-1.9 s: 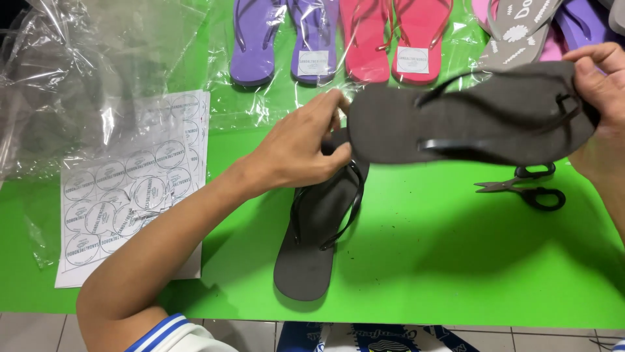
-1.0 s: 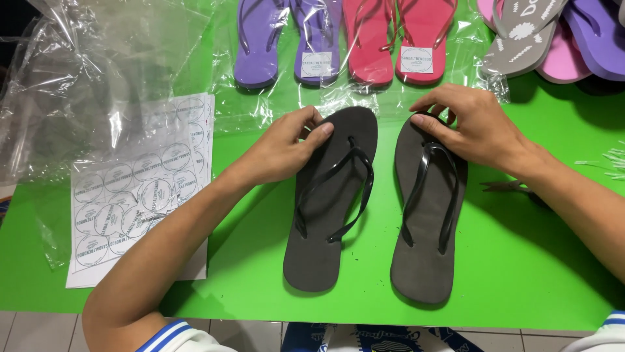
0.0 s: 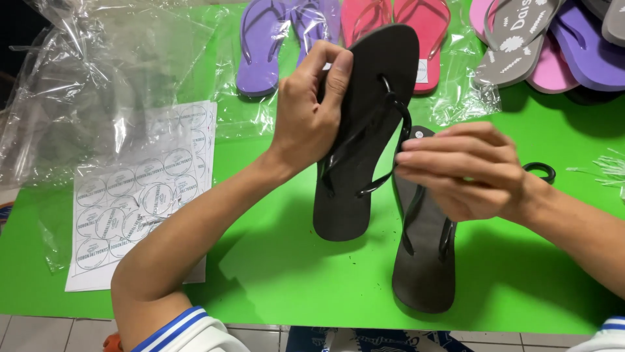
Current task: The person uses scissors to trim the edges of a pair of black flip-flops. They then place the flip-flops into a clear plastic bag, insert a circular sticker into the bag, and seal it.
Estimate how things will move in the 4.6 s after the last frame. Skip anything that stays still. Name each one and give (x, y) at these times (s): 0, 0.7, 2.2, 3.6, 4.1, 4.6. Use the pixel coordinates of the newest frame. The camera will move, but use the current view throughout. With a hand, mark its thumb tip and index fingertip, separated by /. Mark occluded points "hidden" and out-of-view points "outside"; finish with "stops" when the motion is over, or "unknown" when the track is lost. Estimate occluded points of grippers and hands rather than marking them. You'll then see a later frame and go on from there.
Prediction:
plain black flip-flop: (365, 134) (359, 81) (504, 39) (333, 166) (349, 217) (354, 219)
black flip-flop with small white sticker: (426, 220) (426, 220) (426, 220) (429, 225) (412, 202) (429, 202)
left hand: (348, 60)/(349, 79) outside/(299, 20) (411, 209)/(406, 173) (341, 200)/(321, 110) (359, 245)/(336, 174) (384, 213)/(386, 155)
right hand: (425, 171)/(400, 176) (408, 193)/(410, 192) (565, 12)/outside (439, 191)/(418, 164) (410, 144)/(397, 138) (474, 120)/(466, 96)

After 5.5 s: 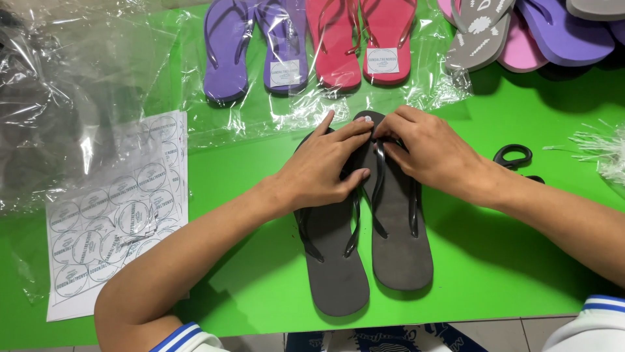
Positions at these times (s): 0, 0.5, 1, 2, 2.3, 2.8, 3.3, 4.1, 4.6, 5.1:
thin white plastic loop fastener: hidden hidden hidden hidden hidden (564, 144) (497, 164) (366, 202) (353, 203) (351, 198)
left hand: (368, 173)/(374, 135) (370, 173)/(367, 133) (368, 178)/(365, 137) (313, 171)/(317, 160) (328, 177)/(324, 147) (328, 166)/(322, 140) (330, 196)/(326, 188) (331, 220)/(330, 199) (344, 213)/(344, 204) (330, 200)/(324, 199)
right hand: (385, 144)/(381, 131) (389, 143)/(384, 136) (380, 150)/(385, 153) (381, 157)/(375, 158) (481, 164)/(475, 146) (571, 137)/(574, 132) (468, 149)/(462, 137) (376, 203)/(378, 194) (360, 209)/(361, 205) (375, 191)/(367, 183)

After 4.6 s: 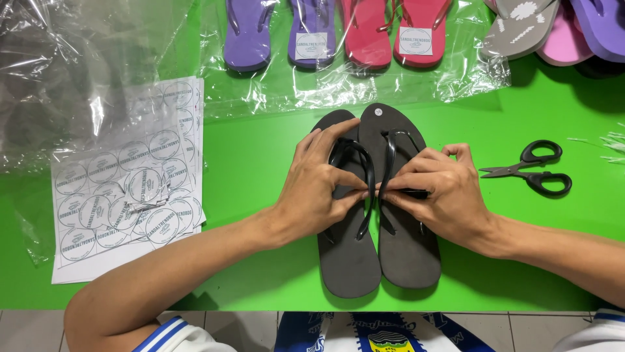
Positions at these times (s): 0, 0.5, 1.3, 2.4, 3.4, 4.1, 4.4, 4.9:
thin white plastic loop fastener: (378, 188) (383, 182) (388, 171) (384, 177) (380, 181) (383, 181) (384, 192) (384, 192)
left hand: (369, 197)/(370, 188) (361, 182)/(356, 179) (378, 171)/(386, 171) (377, 178)/(384, 173) (376, 179)/(378, 180) (271, 75)/(269, 64) (119, 73)/(85, 60) (25, 28)/(32, 25)
right hand: (384, 195)/(385, 190) (407, 176)/(400, 167) (399, 177)/(400, 171) (394, 177)/(392, 174) (388, 174)/(386, 181) (399, 177)/(400, 169) (396, 180)/(395, 167) (393, 184)/(393, 165)

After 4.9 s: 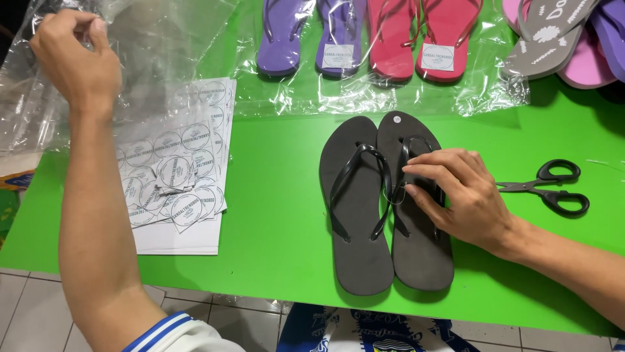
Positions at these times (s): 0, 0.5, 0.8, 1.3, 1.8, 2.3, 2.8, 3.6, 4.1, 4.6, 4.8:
clear plastic bag: (132, 59) (221, 37) (373, 43) (399, 74) (383, 129) (375, 113) (376, 113) (373, 120) (377, 119) (378, 95) (379, 98)
left hand: (93, 26)/(99, 24) outside (276, 28)/(281, 24) (311, 54)/(320, 47) (325, 64)/(327, 63) (304, 36)/(304, 16) (288, 59)/(270, 27) (395, 12)/outside (395, 117)/(377, 79) (308, 172)/(341, 145) (310, 164)/(333, 144)
right hand: (407, 188)/(408, 170) (412, 188)/(413, 169) (412, 189)/(413, 171) (412, 190)/(413, 167) (458, 139)/(455, 138) (517, 115)/(476, 115) (495, 149)/(491, 106) (444, 191)/(461, 139) (437, 191)/(443, 163) (440, 203)/(459, 153) (453, 197)/(465, 152)

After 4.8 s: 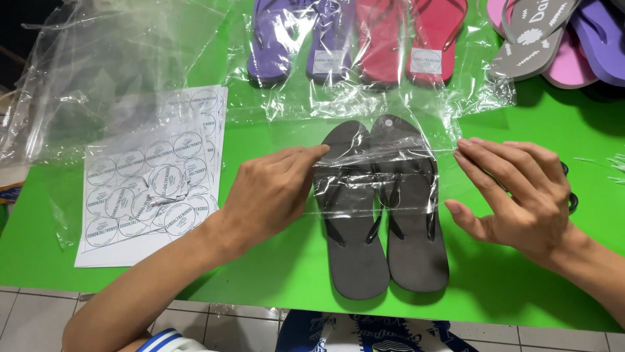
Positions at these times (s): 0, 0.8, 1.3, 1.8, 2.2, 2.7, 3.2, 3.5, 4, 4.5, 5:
plain black flip-flop: (353, 209) (353, 209) (353, 209) (353, 209) (353, 209) (353, 209) (353, 209) (353, 209) (353, 209) (353, 209) (363, 220)
thin white plastic loop fastener: (390, 199) (390, 199) (390, 199) (390, 199) (390, 199) (390, 199) (390, 199) (390, 199) (390, 199) (408, 226) (428, 256)
left hand: (303, 170)/(325, 149) (312, 149)/(342, 131) (329, 159)/(350, 151) (330, 160)/(349, 156) (331, 162)/(348, 156) (325, 154)/(347, 151) (313, 147)/(347, 141) (309, 146)/(347, 139) (307, 147)/(347, 138) (309, 146)/(348, 135) (330, 154)/(338, 122)
right hand: (445, 199)/(455, 154) (409, 240)/(401, 229) (402, 236)/(398, 225) (403, 236)/(397, 223) (402, 235)/(395, 224) (402, 235)/(395, 224) (401, 236)/(395, 222) (401, 236)/(395, 222) (401, 236)/(395, 222) (392, 239)/(379, 209) (383, 236)/(398, 224)

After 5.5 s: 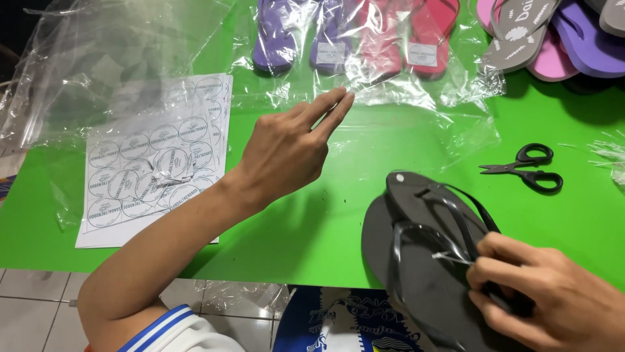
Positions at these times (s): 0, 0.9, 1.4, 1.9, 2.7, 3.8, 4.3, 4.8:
plain black flip-flop: (430, 279) (378, 166) (352, 131) (346, 117) (337, 65) (337, 91) (336, 85) (335, 73)
black flip-flop with small white sticker: (459, 244) (416, 145) (388, 113) (391, 102) (375, 55) (389, 70) (388, 75) (384, 60)
thin white plastic loop fastener: (452, 258) (398, 130) (372, 102) hidden hidden hidden hidden hidden
clear plastic bag: (391, 78) (374, 71) (371, 64) (370, 67) (378, 73) (378, 105) (385, 100) (382, 97)
left hand: (309, 131)/(348, 96) (311, 137)/(360, 115) (317, 130)/(359, 113) (328, 138)/(354, 117) (365, 153)/(414, 146) (308, 86)/(269, 44) (297, 79)/(273, 52) (285, 48)/(273, 50)
right hand: (474, 300)/(475, 292) (407, 163)/(408, 159) (379, 125)/(382, 119) (367, 126)/(358, 108) (363, 51)/(353, 31) (405, 91)/(419, 48) (359, 157)/(353, 121) (378, 143)/(379, 104)

